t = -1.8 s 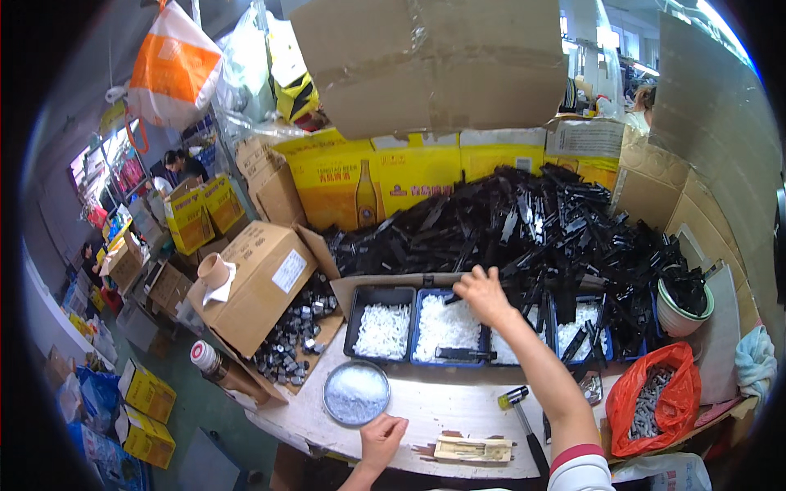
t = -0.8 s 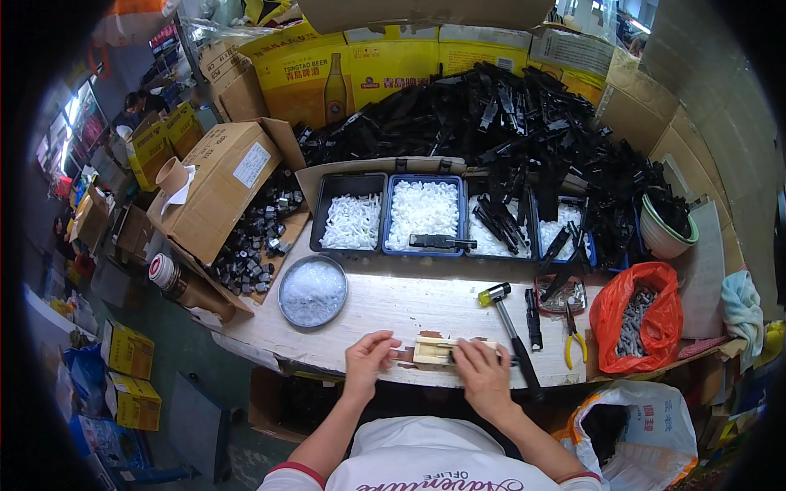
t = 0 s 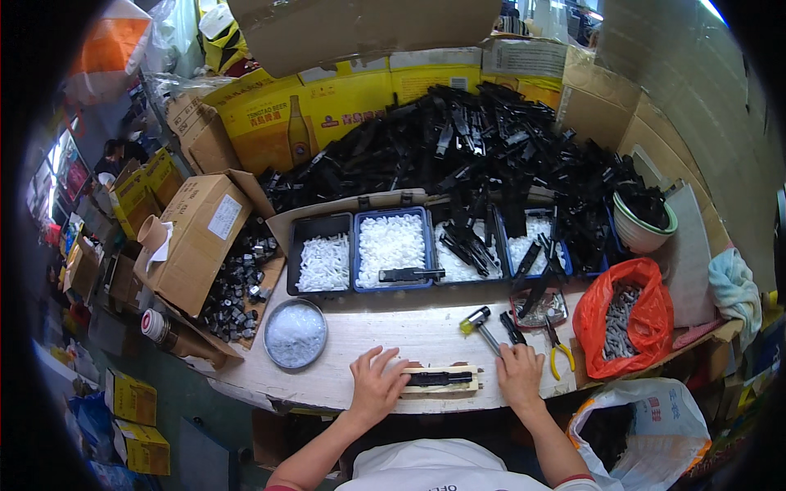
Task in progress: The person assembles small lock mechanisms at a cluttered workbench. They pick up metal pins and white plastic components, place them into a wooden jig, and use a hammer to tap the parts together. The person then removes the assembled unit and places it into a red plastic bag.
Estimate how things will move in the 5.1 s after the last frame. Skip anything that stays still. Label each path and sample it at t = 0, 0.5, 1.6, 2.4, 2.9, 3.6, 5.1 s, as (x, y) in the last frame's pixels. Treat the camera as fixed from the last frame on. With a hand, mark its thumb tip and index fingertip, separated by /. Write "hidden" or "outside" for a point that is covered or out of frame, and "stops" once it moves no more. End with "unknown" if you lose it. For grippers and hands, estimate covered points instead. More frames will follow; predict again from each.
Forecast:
long black plastic housing: (410, 275) (412, 280) (390, 222) stops
yellow-tipped mallet: (497, 350) (511, 362) stops
long black plastic housing: (534, 295) (534, 295) (534, 295) (534, 295) (534, 295) (470, 295) (462, 304)
left hand: (407, 379)/(405, 363) (402, 290)/(404, 278) (370, 253)/(370, 250) (373, 283)/(371, 283) (468, 315)/(463, 313) (466, 308)/(454, 296) (451, 347)/(448, 337)
right hand: (498, 362)/(502, 348) (524, 356)/(527, 350) (465, 250)/(465, 243) (558, 312)/(561, 310) (542, 335)/(549, 325) (610, 313)/(612, 315) (625, 269)/(628, 264)

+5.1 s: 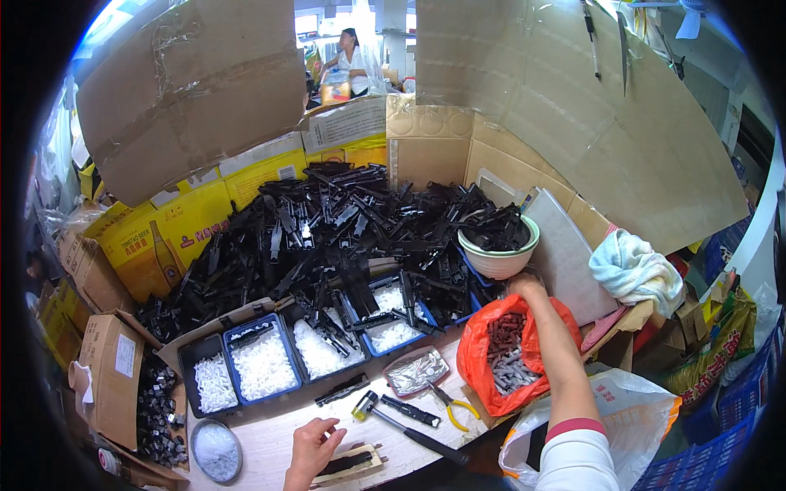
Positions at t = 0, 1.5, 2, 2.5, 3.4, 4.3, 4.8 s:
handful of metal pins: hidden (431, 354) (417, 372) hidden hidden hidden hidden
handful of metal pins: hidden hidden hidden hidden hidden (535, 277) (442, 338)
left hand: (344, 432)/(338, 424) (419, 393)/(405, 358) (420, 391)/(402, 351) (414, 387)/(404, 350) (417, 391)/(418, 369) (339, 420)/(335, 412) (364, 426)/(360, 417)
right hand: (507, 291)/(510, 283) (431, 332)/(426, 339) (407, 346)/(410, 358) (413, 380)/(409, 373) (522, 287)/(522, 279) (537, 263)/(537, 266) (433, 316)/(436, 323)

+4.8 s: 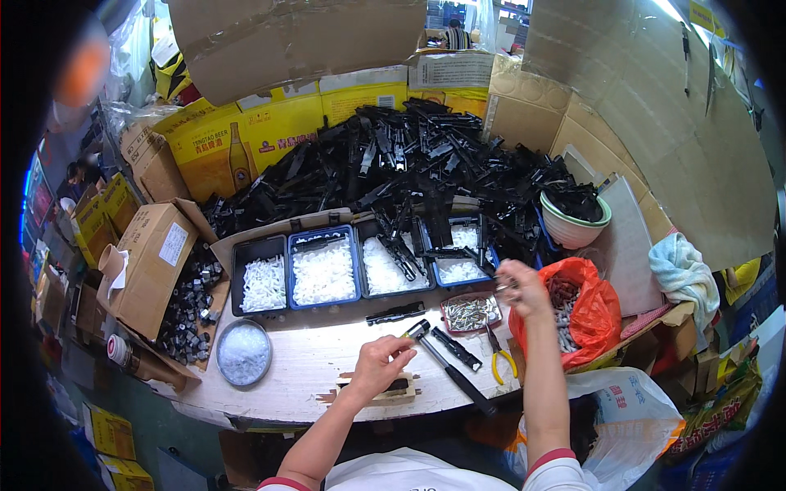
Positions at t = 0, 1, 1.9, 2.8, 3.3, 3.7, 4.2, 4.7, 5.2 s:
small white plastic pieces: hidden hidden hidden hidden (313, 367) (330, 365) stops
left hand: (412, 353)/(411, 344) (339, 373)/(338, 366) (266, 287)/(262, 282) (278, 307)/(275, 304) (319, 370)/(318, 364) (314, 360)/(312, 350) (217, 352)/(216, 348) (254, 313)/(254, 307) (317, 270)/(312, 266)
right hand: (505, 264)/(505, 271) (510, 307)/(506, 305) (336, 254)/(331, 250) (441, 360)/(443, 347) (478, 319)/(480, 311) (482, 309)/(481, 305) (470, 307)/(472, 302) (470, 310)/(469, 307) (460, 312)/(460, 311)

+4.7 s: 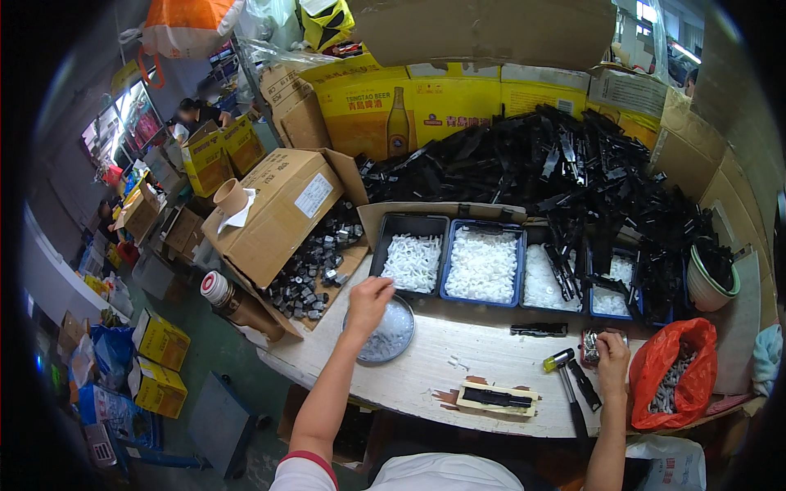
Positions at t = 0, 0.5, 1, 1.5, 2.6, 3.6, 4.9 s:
small white plastic roller: hidden hidden (462, 278) (492, 392) (490, 392) hidden hidden
left hand: (390, 289)/(391, 282) (466, 260)/(461, 255) (463, 282)/(466, 276) (487, 395)/(493, 386) (489, 396)/(494, 385) (339, 335)/(336, 330) (473, 400)/(477, 387)
right hand: (601, 343)/(602, 340) (593, 342)/(593, 342) (588, 342)/(589, 345) (502, 385)/(503, 387) (496, 392)/(500, 390) stops

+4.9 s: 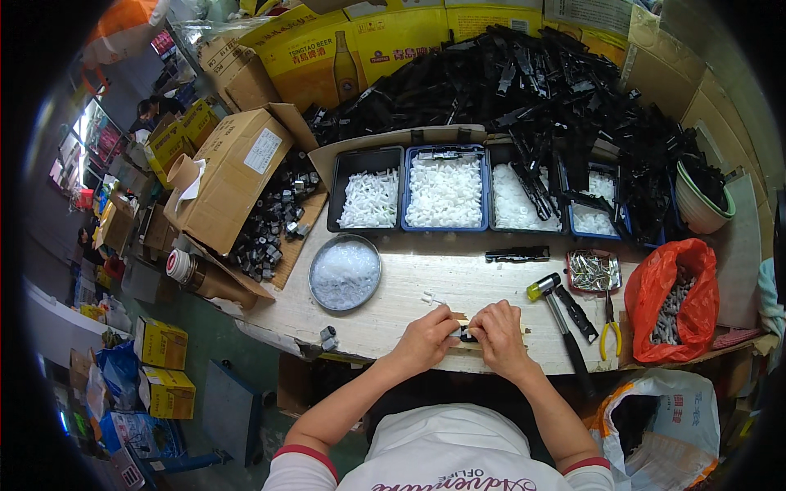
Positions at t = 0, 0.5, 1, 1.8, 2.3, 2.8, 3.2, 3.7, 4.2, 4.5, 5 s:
small translucent plastic roller: hidden hidden hidden hidden hidden hidden hidden (500, 297) (489, 333) (491, 337) (481, 324)
left hand: (456, 341)/(457, 326) (451, 334)/(449, 329) (457, 331)/(456, 324) (455, 334)/(465, 322) (465, 335)/(459, 326) (511, 214)/(503, 210) (507, 203)/(510, 199) (500, 300)/(505, 291) (485, 336)/(493, 327) (484, 339)/(490, 333) (474, 327)/(477, 323)
right hand: (473, 330)/(477, 329) (473, 334)/(475, 330) (477, 335)/(473, 329) (479, 335)/(471, 327) (525, 306)/(525, 302) (591, 269)/(593, 265) (595, 269)/(591, 266) (590, 275)/(590, 271) (500, 327)/(501, 320) (499, 331)/(499, 324) (489, 331)/(490, 327)

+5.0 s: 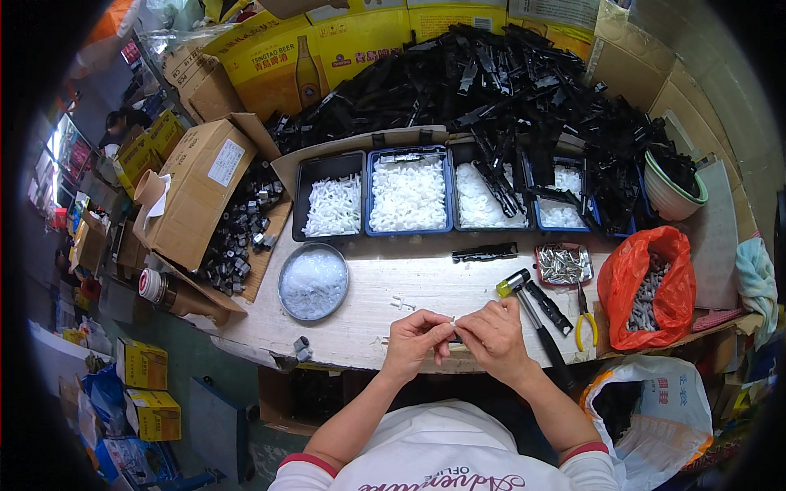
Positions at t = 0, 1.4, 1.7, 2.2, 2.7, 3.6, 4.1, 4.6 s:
small white plastic part: hidden hidden hidden (533, 240) (470, 321) (454, 316) hidden hidden
left hand: (446, 328)/(449, 323) (521, 245)/(515, 245) (540, 221)/(541, 215) (533, 241)/(536, 245) (465, 322)/(473, 316) (443, 314)/(458, 312) (444, 346)/(444, 337) (447, 343)/(447, 336)
right hand: (462, 331)/(462, 327) (555, 274)/(557, 270) (557, 267)/(553, 263) (562, 262)/(562, 261) (485, 308)/(488, 308) (464, 326)/(464, 318) (462, 340)/(464, 336) (475, 326)/(474, 320)

